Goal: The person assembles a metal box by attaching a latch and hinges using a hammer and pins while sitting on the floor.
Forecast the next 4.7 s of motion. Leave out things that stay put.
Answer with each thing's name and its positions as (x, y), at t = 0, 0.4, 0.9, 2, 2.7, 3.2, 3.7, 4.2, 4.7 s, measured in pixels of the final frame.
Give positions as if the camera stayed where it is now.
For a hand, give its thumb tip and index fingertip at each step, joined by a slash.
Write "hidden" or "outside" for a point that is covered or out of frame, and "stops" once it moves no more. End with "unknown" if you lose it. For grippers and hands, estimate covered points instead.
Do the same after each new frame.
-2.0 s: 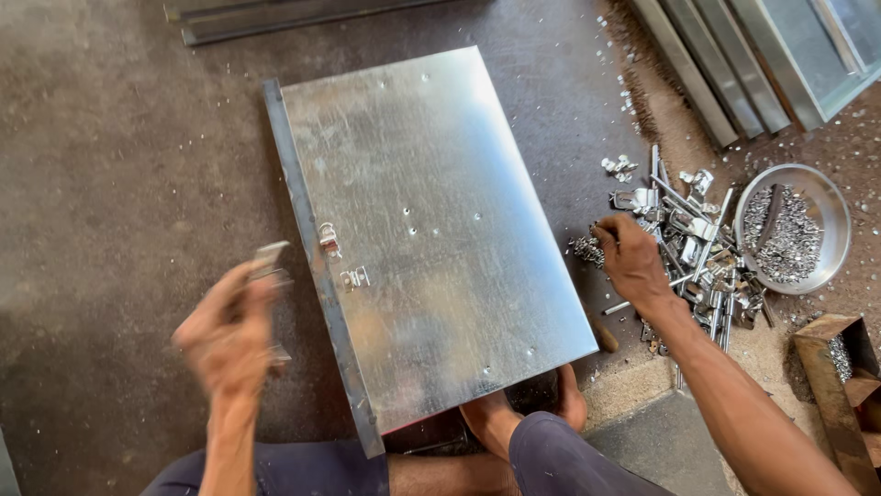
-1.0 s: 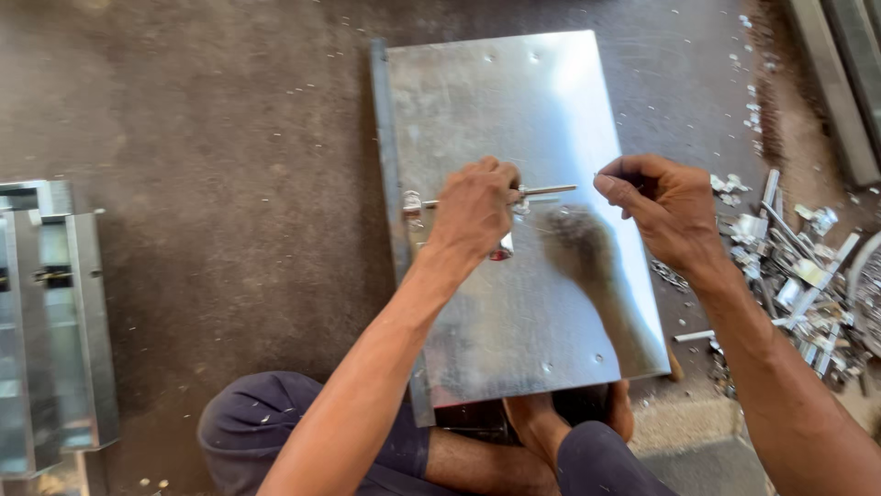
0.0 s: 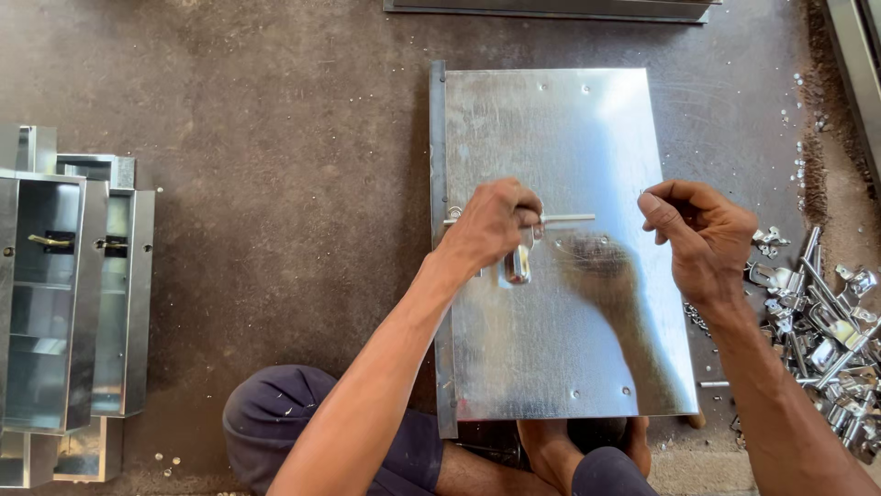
sheet metal door panel: (557, 245) (557, 245) (557, 245) (557, 245) (557, 245) (557, 245) (557, 245) (557, 245) (619, 187)
steel latch bolt with hasp: (520, 223) (524, 226) (486, 225) (506, 223) (507, 223) (503, 221) (502, 218) (486, 229) (637, 245)
left hand: (544, 218)/(548, 219) (546, 222)/(551, 216) (488, 222)/(506, 218) (527, 217)/(527, 212) (529, 218)/(526, 212) (524, 214)/(527, 207) (523, 217)/(528, 211) (446, 248)/(418, 222) (623, 362)/(615, 193)
right hand: (653, 197)/(652, 193) (663, 199)/(663, 197) (660, 211)/(659, 205) (536, 205)/(539, 206) (539, 200)/(539, 197) (547, 225)/(538, 216) (538, 219)/(568, 192) (527, 231)/(525, 212) (672, 223)/(674, 190)

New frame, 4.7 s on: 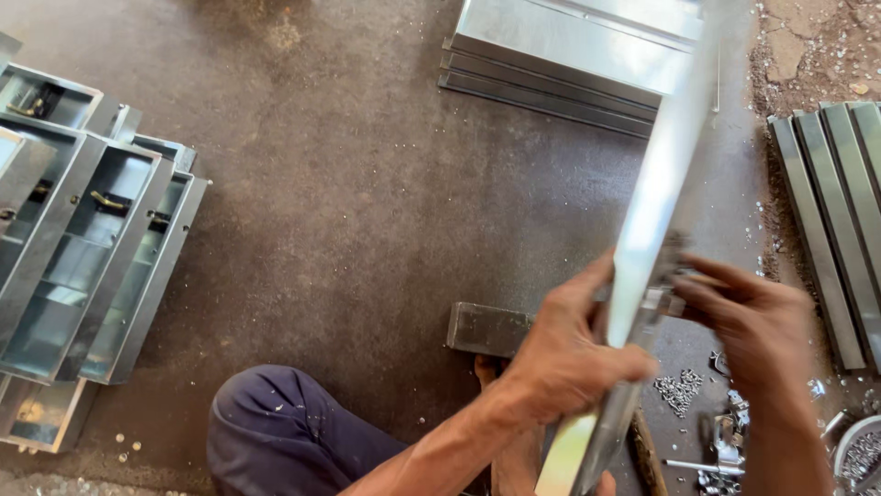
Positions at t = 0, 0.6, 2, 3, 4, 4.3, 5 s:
sheet metal door panel: (647, 248) (573, 286) (489, 195) (495, 240) (501, 240) (505, 242) (539, 271)
steel latch bolt with hasp: (658, 300) (584, 409) (513, 299) hidden hidden hidden (552, 399)
wooden-handled hammer: (644, 448) (644, 448) (644, 448) (611, 384) (583, 311) (619, 344) (686, 301)
left hand: (656, 365)/(654, 236) (529, 390)/(560, 368) (458, 220)/(481, 215) (475, 288)/(491, 284) (480, 286)/(494, 280) (483, 288)/(496, 283) (501, 319)/(513, 313)
right hand: (691, 283)/(693, 258) (573, 323)/(558, 307) (556, 253)/(554, 234) (646, 460)/(648, 453) (601, 352)/(615, 390) (611, 368)/(615, 391) (644, 389)/(667, 370)

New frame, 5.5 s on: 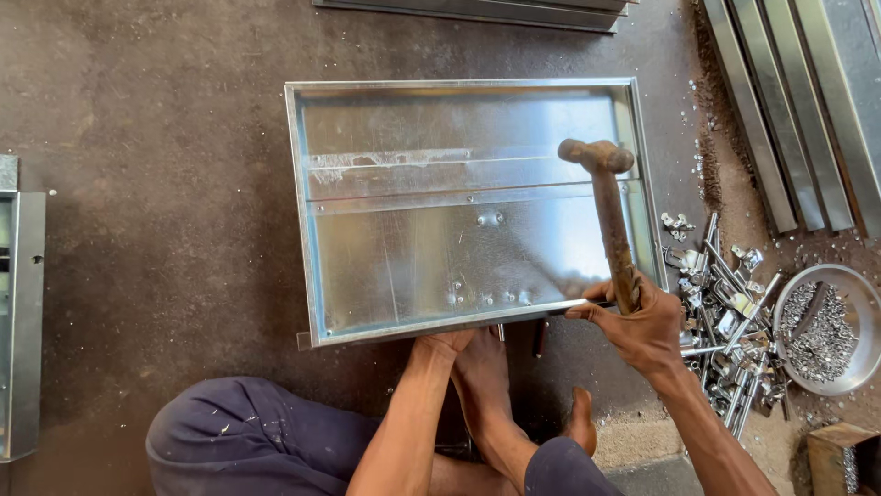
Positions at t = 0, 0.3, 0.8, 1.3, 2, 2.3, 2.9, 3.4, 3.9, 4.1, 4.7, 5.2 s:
sheet metal door panel: (475, 207) (479, 195) (477, 181) (481, 167) (478, 182) (475, 184) (503, 169) outside (873, 96) (873, 87) (817, 62) (817, 62)
steel latch bolt with hasp: (501, 332) (503, 327) hidden hidden hidden hidden (651, 374) outside hidden hidden hidden hidden
wooden-handled hammer: (613, 227) (622, 219) (605, 204) (536, 250) (579, 253) (553, 291) (570, 331) stops
rectangular steel block: hidden hidden hidden hidden hidden hidden hidden (423, 151) (423, 151) (423, 151) (423, 151) (441, 256)
left hand: (447, 285)/(456, 274) (446, 287)/(454, 276) (460, 317)/(507, 249) (450, 308)/(516, 236) (448, 306)/(515, 241) (452, 316)/(509, 237) (616, 326)/(649, 292) (560, 268)/(589, 191) (559, 225)/(595, 174) (561, 234)/(592, 177) (488, 175)/(420, 109) (400, 291)/(446, 225)
right hand: (582, 307)/(603, 299) (585, 300)/(605, 294) (592, 292)/(609, 293) (567, 312)/(580, 341) (603, 342)/(595, 333) (591, 361)/(591, 373) (719, 374)/(787, 316) outside (872, 81)/outside (872, 64)/(879, 86) outside outside

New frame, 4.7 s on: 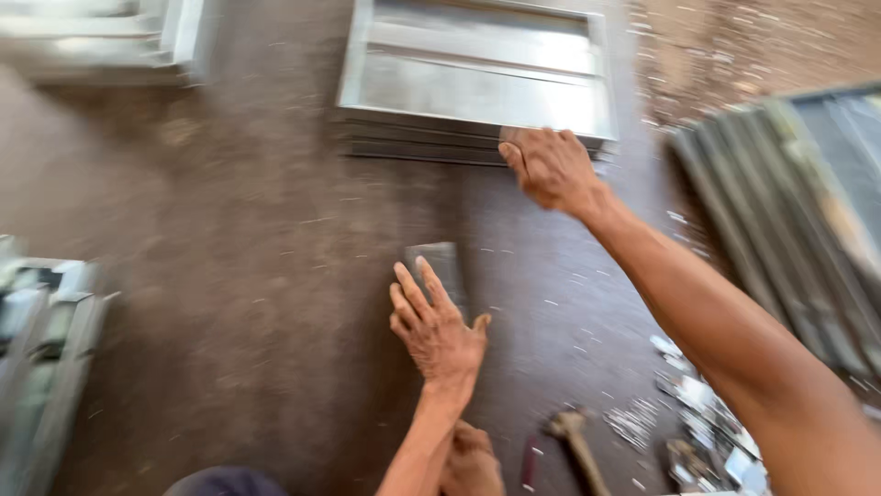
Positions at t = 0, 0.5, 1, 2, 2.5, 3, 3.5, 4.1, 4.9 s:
sheet metal door panel: (475, 62) (601, 162) (507, 232) (461, 321) stops
wooden-handled hammer: (584, 457) (584, 457) (584, 457) (584, 457) (584, 457) (642, 476) outside outside outside
rectangular steel block: (435, 282) (442, 384) (417, 455) hidden hidden hidden hidden hidden hidden
small steel latch staple: hidden hidden hidden hidden hidden (642, 478) (632, 448) hidden hidden
left hand: (485, 315)/(423, 263) (399, 418)/(447, 355) (435, 494)/(434, 452) (440, 485)/(438, 474) outside (642, 477)/(658, 467) (627, 454)/(633, 441) outside outside
right hand: (524, 161)/(525, 149) (500, 153)/(507, 150) (557, 261)/(553, 275) (689, 485)/(696, 474) outside outside outside outside outside

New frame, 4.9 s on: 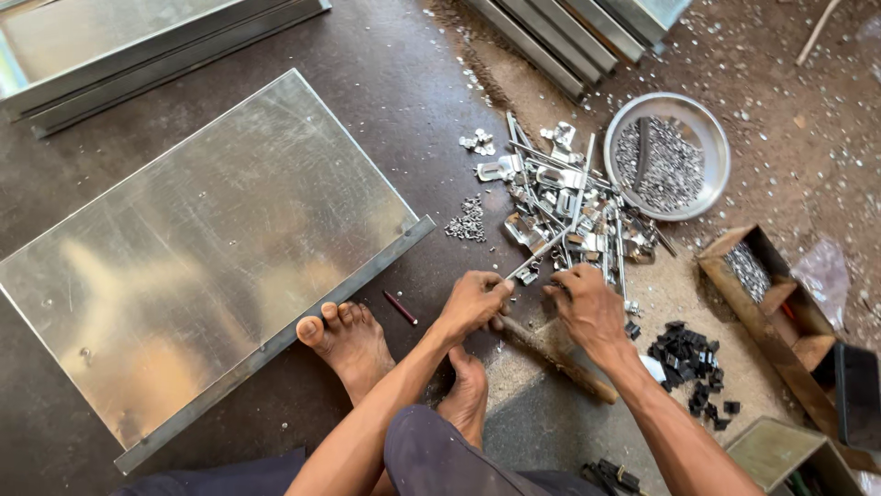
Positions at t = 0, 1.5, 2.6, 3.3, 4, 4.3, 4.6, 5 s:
steel latch bolt with hasp: (540, 254) (309, 260) (311, 268) (287, 365) (253, 263) (230, 310) (221, 334) (226, 318)
small steel guide bracket: hidden (221, 294) (258, 305) (309, 384) (290, 230) (271, 278) (257, 301) (262, 327)
small steel guide bracket: hidden (264, 280) (264, 280) (279, 294) (272, 257) (253, 306) (246, 333) (240, 279)
small steel latch staple: hidden (189, 314) hidden hidden (266, 315) (266, 347) (259, 364) hidden
left hand: (511, 281)/(510, 297) (205, 332)/(201, 319) (245, 310)/(240, 297) (239, 298)/(246, 291) (273, 327)/(269, 321) (261, 352)/(266, 339) (252, 387)/(258, 365) (209, 365)/(193, 344)
right hand: (541, 290)/(546, 281) (338, 284)/(335, 282) (343, 293)/(335, 292) (322, 344)/(329, 362) (302, 282)/(289, 279) (280, 324)/(264, 321) (269, 347)/(257, 339) (261, 300)/(258, 288)

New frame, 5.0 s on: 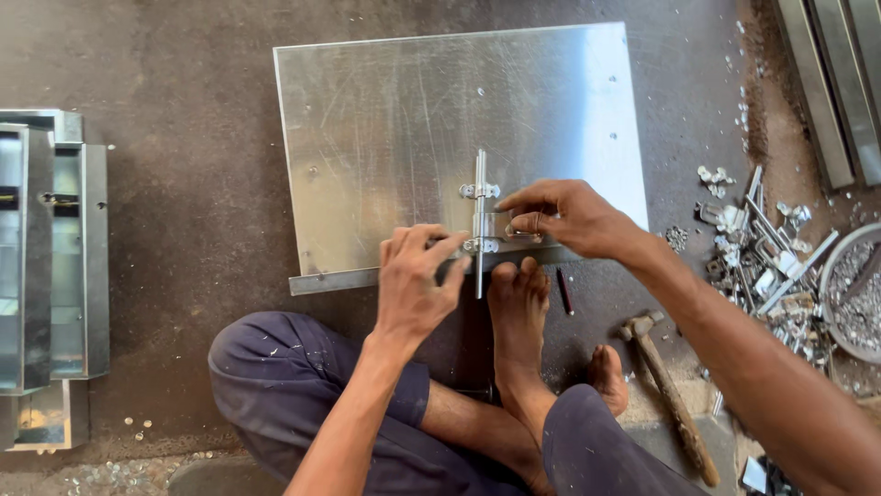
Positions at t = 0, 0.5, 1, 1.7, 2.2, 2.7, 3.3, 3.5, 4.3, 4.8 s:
short red pencil: (564, 291) (564, 291) (564, 291) (549, 260) (509, 244) (502, 245) (478, 250) (475, 252) (489, 164) (470, 168)
small steel guide bracket: (479, 190) (473, 189) (470, 166) (469, 167) (469, 169) (469, 167) (466, 167) (468, 168) (466, 168) (460, 170)
left hand: (462, 261)/(463, 235) (473, 198)/(455, 186) (476, 169)/(449, 141) (474, 245)/(468, 153) (477, 245)/(469, 154) (479, 251)/(468, 154) (473, 249)/(466, 155) stops
right hand: (518, 226)/(506, 211) (516, 234)/(487, 209) (526, 248)/(519, 226) (555, 272)/(546, 257) (510, 250)/(505, 236) (501, 250)/(499, 238) (477, 259)/(472, 241) (469, 264)/(466, 245) (489, 166)/(487, 159) (469, 173)/(465, 163)

